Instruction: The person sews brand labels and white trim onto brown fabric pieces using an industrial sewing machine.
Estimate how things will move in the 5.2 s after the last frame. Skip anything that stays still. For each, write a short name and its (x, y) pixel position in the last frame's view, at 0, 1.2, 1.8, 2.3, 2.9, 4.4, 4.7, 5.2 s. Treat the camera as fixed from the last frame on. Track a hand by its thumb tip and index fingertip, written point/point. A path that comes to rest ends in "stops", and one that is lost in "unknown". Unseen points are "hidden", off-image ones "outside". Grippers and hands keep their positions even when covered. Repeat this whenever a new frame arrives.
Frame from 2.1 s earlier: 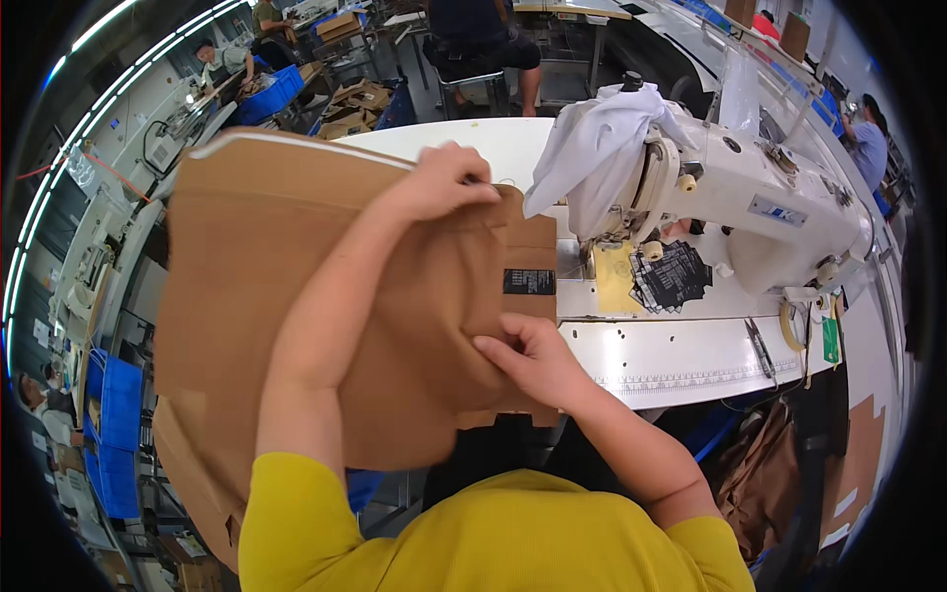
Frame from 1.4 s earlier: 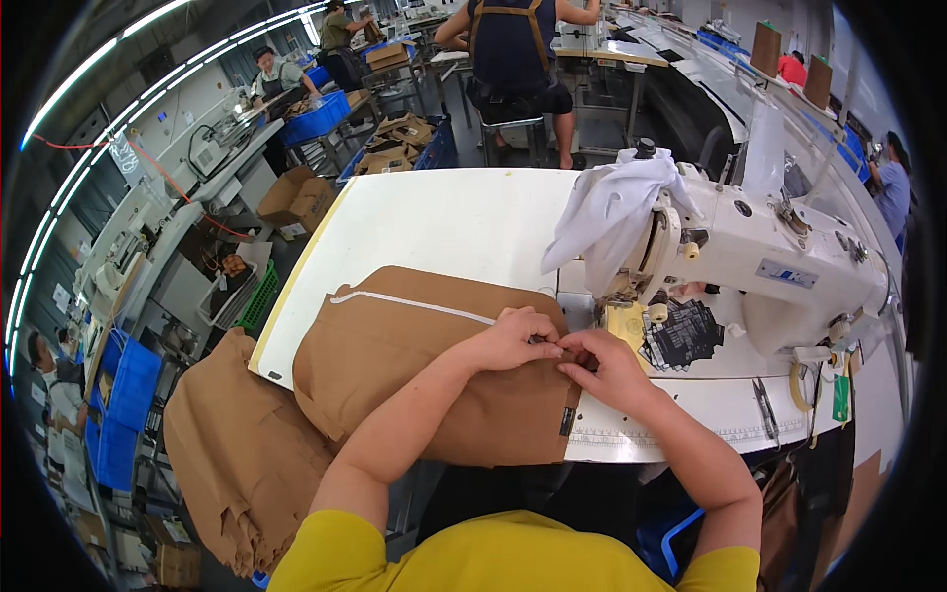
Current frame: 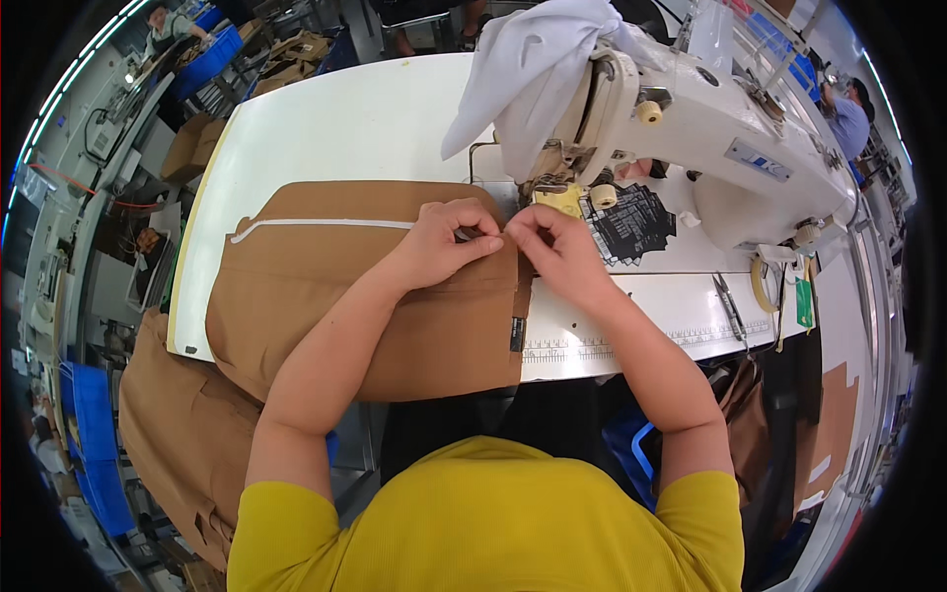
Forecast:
left hand: (497, 242)/(490, 239) (483, 244)/(474, 234) (491, 247)/(483, 243) (495, 246)/(489, 242) (500, 260)/(490, 253) (513, 234)/(505, 229) (515, 235)/(508, 224) (512, 236)/(502, 234)
right hand: (513, 232)/(512, 233) (513, 252)/(512, 244) (511, 249)/(515, 246) (515, 251)/(522, 247) (524, 247)/(526, 245) stops

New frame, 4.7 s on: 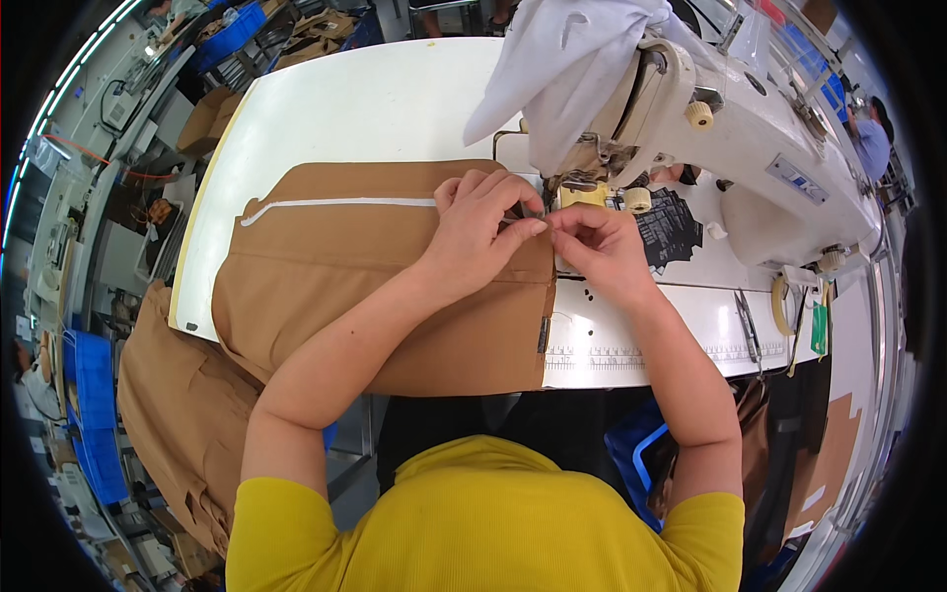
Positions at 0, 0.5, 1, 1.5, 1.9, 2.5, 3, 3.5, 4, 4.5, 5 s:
left hand: (537, 229)/(530, 216) (534, 230)/(523, 227) (532, 234)/(522, 227) (532, 244)/(527, 232) (529, 246)/(530, 239) (523, 249)/(513, 241) (516, 246)/(511, 240) (520, 235)/(527, 229) (528, 260)/(524, 248) stops
right hand: (550, 238)/(541, 226) (551, 241)/(543, 232) (549, 242)/(546, 235) (549, 242)/(549, 238) (543, 248)/(549, 246) (548, 245)/(553, 237) (541, 249)/(546, 246) (542, 251)/(551, 242) (545, 264)/(549, 254) stops

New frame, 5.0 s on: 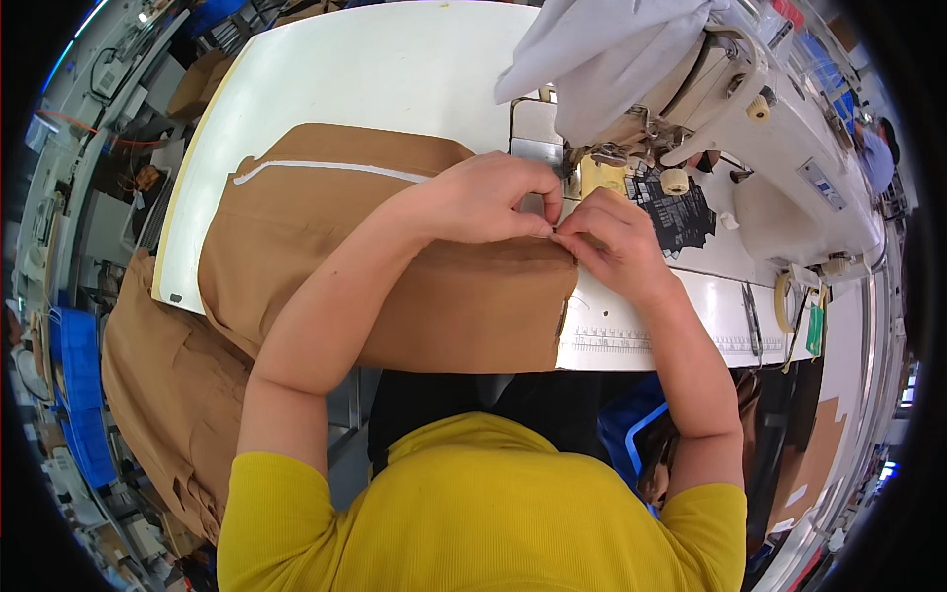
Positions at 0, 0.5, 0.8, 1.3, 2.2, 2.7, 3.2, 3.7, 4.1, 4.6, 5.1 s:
brown fabric panel with white trim: (386, 249) (392, 249) (393, 248) (395, 248) (393, 245) (393, 244) (389, 246) (389, 249) (388, 249) (408, 253) (415, 261)
left hand: (543, 237)/(542, 222) (543, 230)/(538, 218) (542, 217)/(541, 212) (546, 224)/(548, 220) (544, 220)/(546, 203) (563, 224)/(563, 189) (553, 212)/(542, 203) (541, 191)/(530, 189) (541, 193)/(529, 190) (534, 184)/(526, 177) (529, 172)/(527, 163)
right hand: (561, 241)/(568, 231) (557, 239)/(567, 231) (559, 236)/(569, 228) (559, 238)/(568, 228) (560, 218)/(563, 219) (562, 209)/(560, 210) (549, 247)/(583, 231) (543, 255)/(557, 246) (545, 253)/(547, 257) (566, 248)/(566, 250) (566, 235)/(568, 241)

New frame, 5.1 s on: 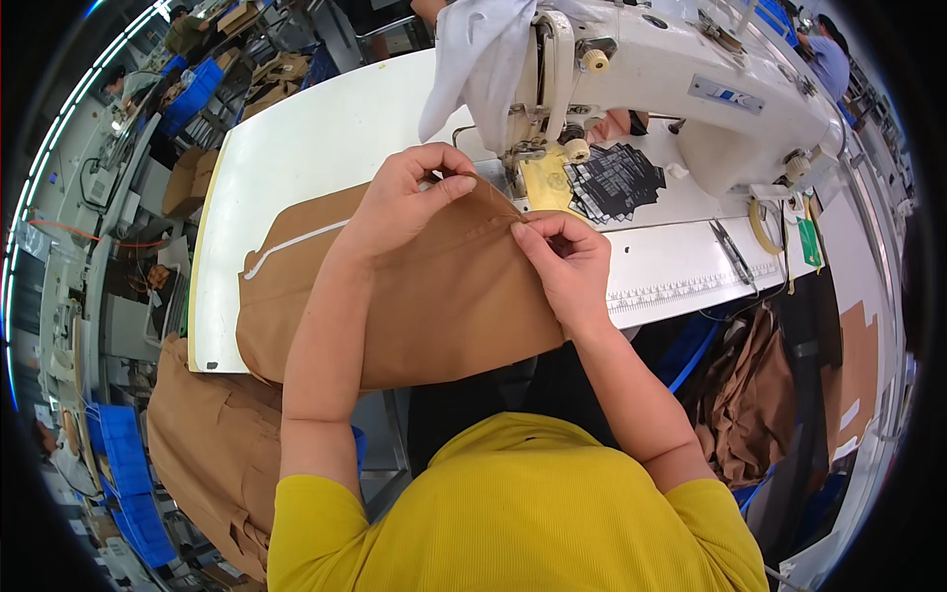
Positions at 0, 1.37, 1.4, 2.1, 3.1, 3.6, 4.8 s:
left hand: (471, 187)/(469, 181) (505, 212)/(499, 186) (507, 213)/(499, 187) (512, 226)/(498, 207) (510, 230)/(501, 217) (519, 231)/(506, 224) (509, 227)/(508, 222)
right hand: (516, 228)/(521, 234) (518, 219)/(520, 211) (520, 220)/(521, 214) (526, 222)/(524, 211) (534, 220)/(542, 219) (533, 225)/(540, 222) (527, 231)/(531, 222)

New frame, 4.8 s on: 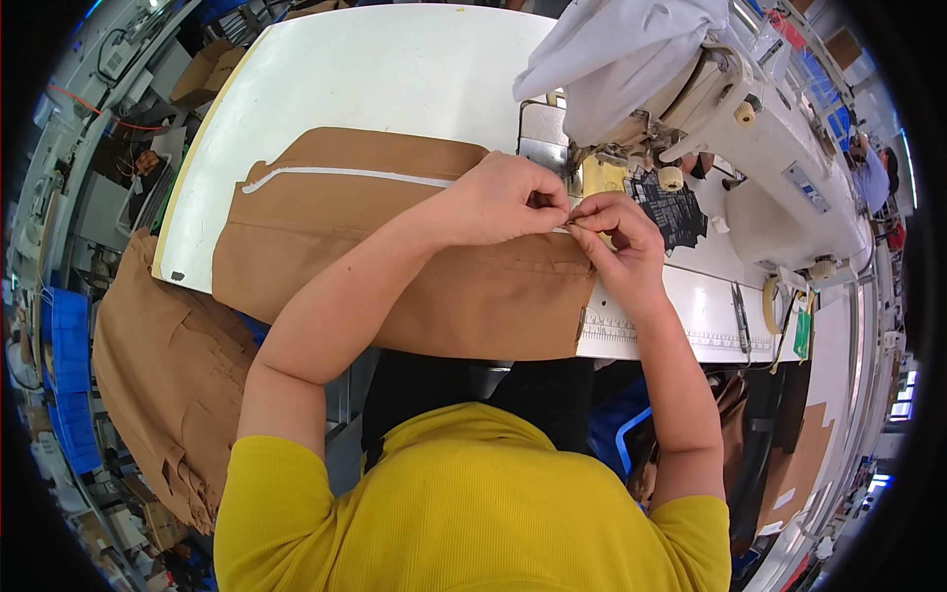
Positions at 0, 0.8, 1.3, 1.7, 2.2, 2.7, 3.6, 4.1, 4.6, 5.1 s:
brown fabric panel with white trim: (402, 244) (406, 247) (403, 244) (404, 244) (407, 244) (404, 246) (405, 243) (410, 246) (414, 250) (434, 254)
left hand: (557, 222)/(555, 216) (554, 222)/(550, 217) (562, 211)/(557, 210) (560, 224)/(553, 223) (559, 237)/(552, 229) (572, 229)/(561, 225) (567, 230)/(563, 229) (563, 231)/(556, 230) (567, 232)/(560, 233) (556, 183)/(549, 176)
right hand: (572, 231)/(581, 225) (568, 233)/(575, 232) (572, 230)/(577, 230) (580, 230)/(579, 225) (584, 233)/(588, 232) (592, 229)/(600, 226) (586, 233)/(590, 228) (587, 229)/(591, 223) (587, 223)/(588, 219) (561, 259)/(587, 249)

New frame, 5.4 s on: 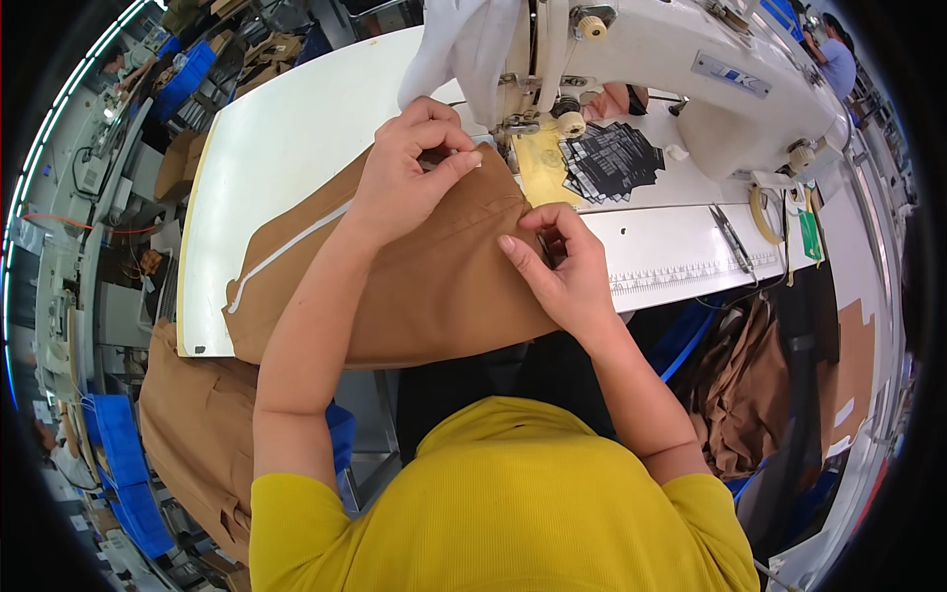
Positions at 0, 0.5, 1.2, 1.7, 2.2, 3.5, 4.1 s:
brown fabric panel with white trim: (400, 266) (410, 268) (401, 281) (412, 282) (416, 280) (384, 263) (379, 266)
left hand: (475, 162)/(468, 157) (471, 164)/(464, 160) (433, 185)/(424, 178) (417, 172)/(412, 169) (425, 168)/(419, 162) (496, 192)/(492, 187) (497, 193)/(497, 188)
right hand: (505, 244)/(530, 232) (506, 222)/(520, 223) (495, 234)/(515, 238) (482, 227)/(505, 232) (489, 219)/(511, 219) (513, 241)/(529, 247) (511, 240)/(530, 244)

